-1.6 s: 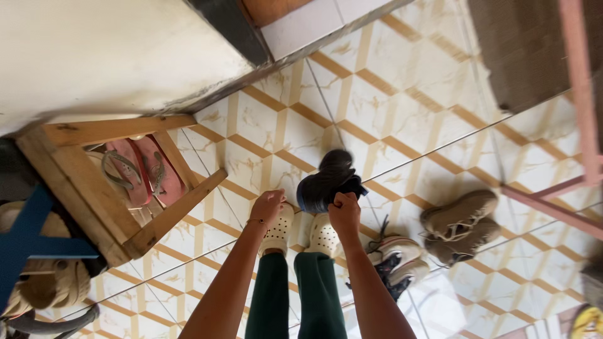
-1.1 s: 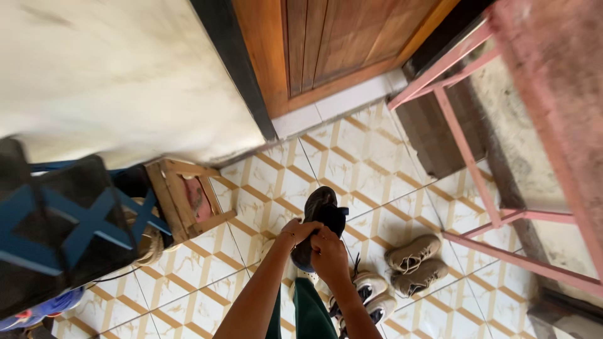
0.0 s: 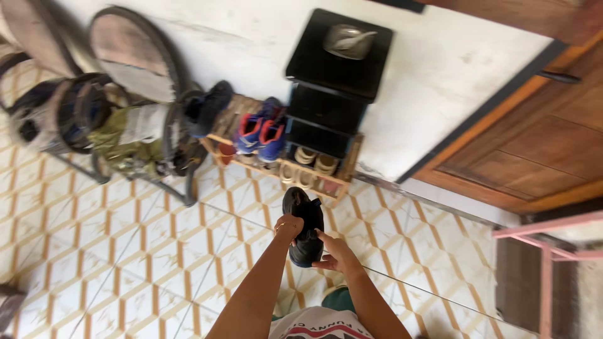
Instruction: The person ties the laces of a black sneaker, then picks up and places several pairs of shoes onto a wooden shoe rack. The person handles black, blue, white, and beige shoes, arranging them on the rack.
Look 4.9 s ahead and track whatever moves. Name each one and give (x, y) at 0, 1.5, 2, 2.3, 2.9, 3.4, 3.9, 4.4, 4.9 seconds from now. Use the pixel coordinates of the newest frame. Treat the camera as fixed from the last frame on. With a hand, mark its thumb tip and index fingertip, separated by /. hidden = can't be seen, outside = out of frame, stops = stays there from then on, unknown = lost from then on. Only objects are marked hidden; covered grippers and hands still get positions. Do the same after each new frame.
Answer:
black sneaker: (303, 226) (227, 112) stops
left hand: (296, 221)/(295, 231) (186, 126)/(188, 133) (188, 114)/(184, 113) (190, 124)/(193, 116) (197, 116)/(190, 114) (237, 111)/(242, 112) (248, 199)/(248, 209) (255, 285)/(256, 293) outside
right hand: (318, 230)/(324, 240) (221, 125)/(227, 127) (219, 129)/(236, 128) (212, 130)/(228, 131) (225, 130)/(233, 139) (241, 162)/(250, 161) (248, 269)/(254, 267) outside outside

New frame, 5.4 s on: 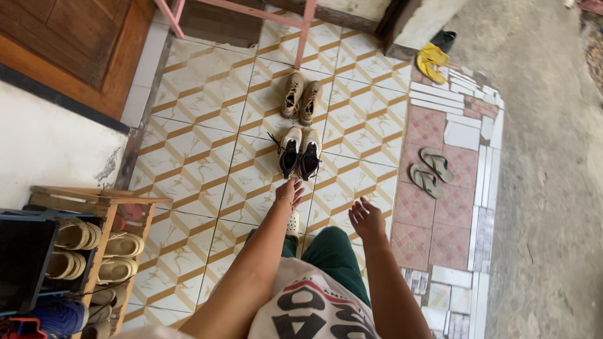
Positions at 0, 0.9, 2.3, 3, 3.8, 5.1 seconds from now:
white and black sneaker: (289, 152) (289, 152) (267, 130) (182, 33) (152, 209) (36, 291)
left hand: (293, 180)/(298, 179) (274, 160)/(277, 161) (258, 127)/(250, 138) (213, 60)/(215, 77) (179, 223)/(187, 229) (53, 301)/(65, 294)
right hand: (364, 204)/(361, 198) (305, 166)/(305, 171) (275, 126)/(277, 128) (228, 56)/(242, 42) (184, 218)/(192, 206) (59, 294)/(62, 286)

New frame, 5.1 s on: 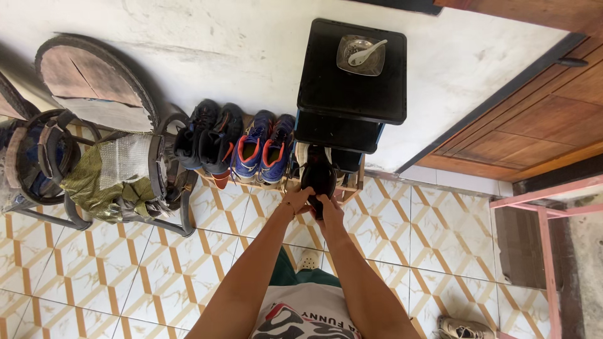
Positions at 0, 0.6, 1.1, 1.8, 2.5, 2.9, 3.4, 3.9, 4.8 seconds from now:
white and black sneaker: (317, 174) (315, 170) (312, 167) (314, 157) stops
left hand: (311, 190)/(311, 191) (312, 164)/(307, 165) (310, 152)/(307, 154) (306, 186)/(307, 192) (347, 207)/(346, 221) (386, 246)/(383, 257) outside outside outside
right hand: (320, 196)/(321, 193) (315, 167)/(315, 165) (317, 153)/(318, 150) (339, 170)/(339, 177) (355, 278)/(352, 283) outside/(383, 338) outside outside outside

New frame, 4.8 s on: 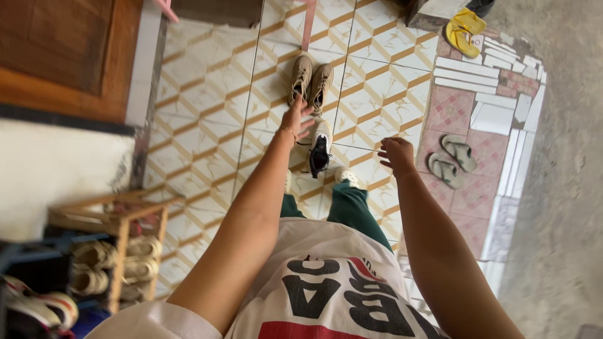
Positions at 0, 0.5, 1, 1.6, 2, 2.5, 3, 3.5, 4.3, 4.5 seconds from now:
white and black sneaker: (320, 149) (320, 149) (320, 149) (320, 149) (320, 147) (316, 141) (275, 101) (266, 126) (291, 206) (274, 224)
left hand: (299, 97)/(307, 105) (303, 108)/(309, 113) (281, 120)/(286, 125) (291, 133)/(294, 138) (294, 143)/(297, 149) (304, 148)/(300, 153) (282, 129)/(274, 133) (278, 147)/(279, 154) (281, 252)/(282, 234) (271, 281)/(265, 260)
right hand: (383, 142)/(382, 141) (386, 111)/(383, 113) (335, 129)/(335, 130) (333, 159)/(337, 155) (325, 162)/(329, 161) (325, 144)/(327, 146) (294, 108)/(296, 104) (292, 150)/(293, 157) (316, 205)/(315, 202) (298, 224)/(302, 223)

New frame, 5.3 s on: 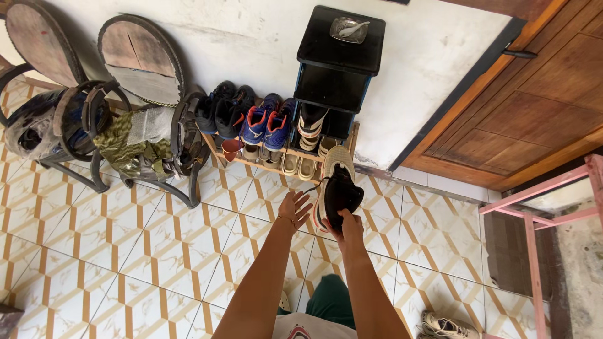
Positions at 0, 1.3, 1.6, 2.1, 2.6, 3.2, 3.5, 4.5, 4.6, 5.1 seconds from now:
white and black sneaker: (337, 191) (325, 128) (328, 127) (330, 123) (333, 132) stops
left hand: (291, 193)/(303, 192) (307, 114)/(295, 115) (303, 116)/(290, 117) (303, 114)/(290, 115) (301, 115)/(289, 117) (302, 117)/(290, 116) (304, 118)/(293, 119) (296, 109)/(298, 119) (292, 116)/(293, 126) (309, 143)/(314, 148)
right hand: (341, 211)/(344, 213) (321, 133)/(329, 136) (327, 130)/(334, 132) (330, 116)/(332, 121) (339, 126)/(341, 129) (336, 120)/(338, 121) (336, 123)/(342, 124) (341, 117)/(347, 125) (344, 120)/(346, 129) (352, 141)/(351, 150)

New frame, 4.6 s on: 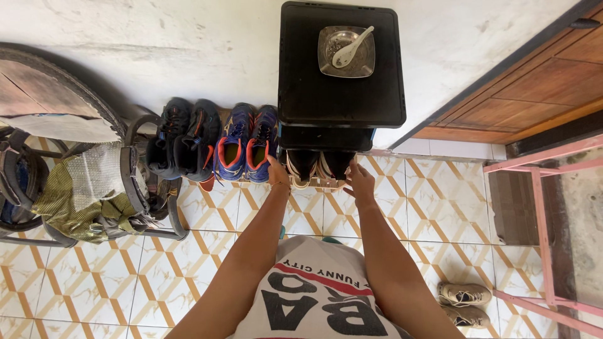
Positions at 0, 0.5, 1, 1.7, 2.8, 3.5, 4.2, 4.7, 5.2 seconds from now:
beige lace-up shoe: (466, 316) (466, 316) (466, 316) (466, 316) (466, 316) (466, 316) (466, 316) (466, 316) (474, 331)
left hand: (279, 153)/(281, 157) (307, 179)/(313, 181) (320, 207)/(321, 211) (379, 261)/(379, 264) (503, 335)/(493, 337) outside (468, 310)/(460, 311) (427, 304)/(421, 305) (472, 313)/(461, 314)
right hand: (352, 161)/(353, 163) (366, 184)/(363, 188) (362, 245)/(360, 246) outside/(417, 333) outside outside (464, 338)/(463, 338) (440, 319)/(447, 318) (492, 338)/(497, 337)

